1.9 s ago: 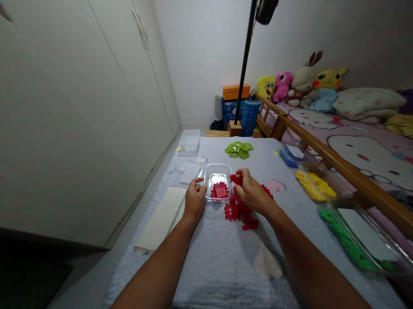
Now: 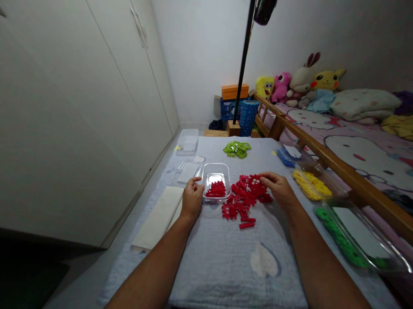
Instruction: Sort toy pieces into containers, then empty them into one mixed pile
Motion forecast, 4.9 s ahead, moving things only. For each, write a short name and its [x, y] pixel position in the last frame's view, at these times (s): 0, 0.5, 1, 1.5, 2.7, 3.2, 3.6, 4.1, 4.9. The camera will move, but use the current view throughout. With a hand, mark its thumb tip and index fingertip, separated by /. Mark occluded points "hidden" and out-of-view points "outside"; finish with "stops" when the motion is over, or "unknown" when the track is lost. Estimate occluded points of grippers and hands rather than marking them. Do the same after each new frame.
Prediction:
red toothed toy tile: [256, 181] [219, 174] [218, 179] [218, 179] [218, 179] hidden hidden hidden hidden
red open toy frame: hidden hidden hidden [256, 189] [250, 179] [219, 174] [217, 176] hidden hidden
small red toy piece: hidden hidden hidden hidden hidden hidden hidden [244, 180] [216, 175]
right hand: [258, 178]/[256, 178] [223, 174]/[221, 176] [237, 173]/[234, 175] [261, 188]/[257, 183] [256, 179]/[257, 177] [228, 171]/[227, 167] [255, 176]/[253, 173] [248, 182]/[242, 178] [220, 178]/[215, 175]

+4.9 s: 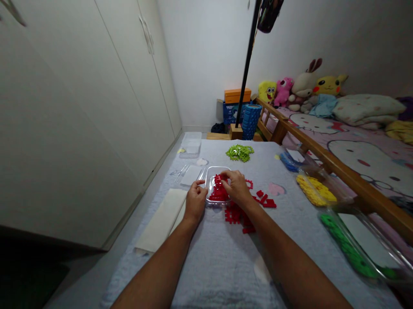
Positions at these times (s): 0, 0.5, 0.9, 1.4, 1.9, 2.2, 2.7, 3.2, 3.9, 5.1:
small red toy piece: [219, 179] [211, 184] [211, 184] [211, 184] hidden hidden hidden hidden hidden hidden
red toy bar: hidden hidden [260, 191] [232, 179] hidden hidden hidden hidden hidden hidden
red toy tile: hidden hidden hidden hidden hidden [249, 188] [247, 182] [222, 179] [222, 180] hidden
right hand: [224, 181]/[219, 179] [254, 177]/[251, 176] [261, 198]/[259, 195] [235, 183]/[229, 179] [233, 173]/[230, 172] [248, 188]/[245, 186] [246, 185]/[241, 183] [226, 179]/[222, 177] [244, 186]/[241, 185] [240, 191]/[236, 191]

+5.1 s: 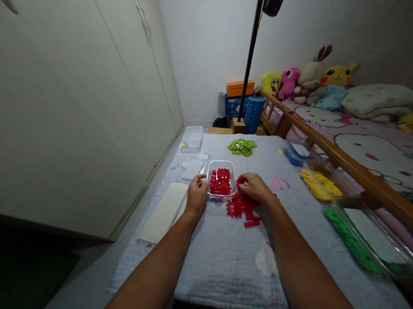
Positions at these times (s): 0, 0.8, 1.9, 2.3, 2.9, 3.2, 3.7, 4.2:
red toy block: hidden hidden hidden hidden hidden [245, 191] [231, 182] [229, 186]
right hand: [241, 185]/[238, 185] [240, 173]/[237, 169] [237, 173]/[235, 170] [235, 197]/[234, 185] [245, 193]/[244, 188] [243, 192]/[241, 188] [239, 184]/[235, 174] [250, 192]/[249, 191]

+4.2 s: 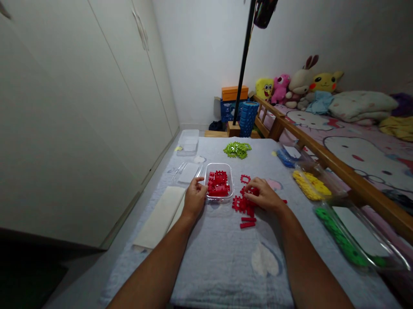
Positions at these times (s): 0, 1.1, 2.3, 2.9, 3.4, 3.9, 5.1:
red toy block: hidden hidden [258, 188] [245, 178] hidden hidden hidden
right hand: [245, 194]/[244, 193] [236, 183]/[235, 173] [257, 193]/[254, 190] [249, 183]/[245, 178] [251, 181]/[248, 175] [257, 196]/[257, 197] [245, 169]/[243, 167]

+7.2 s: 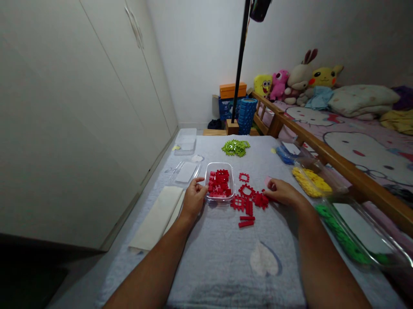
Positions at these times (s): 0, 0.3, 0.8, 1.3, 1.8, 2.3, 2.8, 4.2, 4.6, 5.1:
small red toy piece: [267, 191] [260, 187] [254, 182] [228, 172] hidden hidden hidden hidden hidden hidden
small red toy piece: hidden hidden hidden [260, 186] [260, 186] [249, 180] hidden hidden hidden hidden
red toy bar: [280, 201] [280, 201] [280, 201] [280, 201] [280, 201] [280, 201] [280, 201] [231, 182] hidden hidden
right hand: [265, 193]/[268, 192] [261, 190]/[261, 189] [253, 180]/[254, 179] [228, 174]/[226, 169] [263, 189]/[259, 185] [249, 183]/[247, 181] [247, 180]/[243, 176] [237, 181]/[237, 178] [249, 182]/[247, 182] [242, 190]/[241, 182]

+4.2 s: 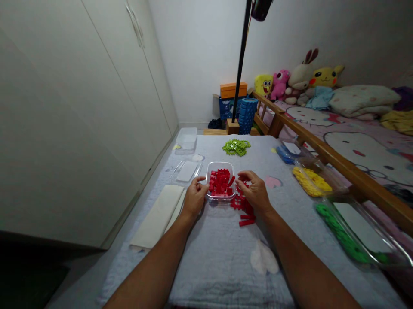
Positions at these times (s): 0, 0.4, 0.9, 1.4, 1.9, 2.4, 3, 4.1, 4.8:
red toy tile with diamond hole: [242, 187] [242, 187] [243, 188] [240, 171] [223, 176] hidden hidden hidden hidden
red square toy frame: [244, 176] [244, 176] [244, 176] [244, 176] [244, 176] [245, 175] [229, 167] [226, 173] [226, 173]
right hand: [238, 180]/[238, 177] [250, 181]/[248, 181] [243, 189]/[242, 181] [242, 168]/[243, 166] [241, 165]/[241, 164] [245, 179]/[246, 174] [231, 172]/[232, 165] [252, 185]/[252, 183] [252, 184]/[248, 179]

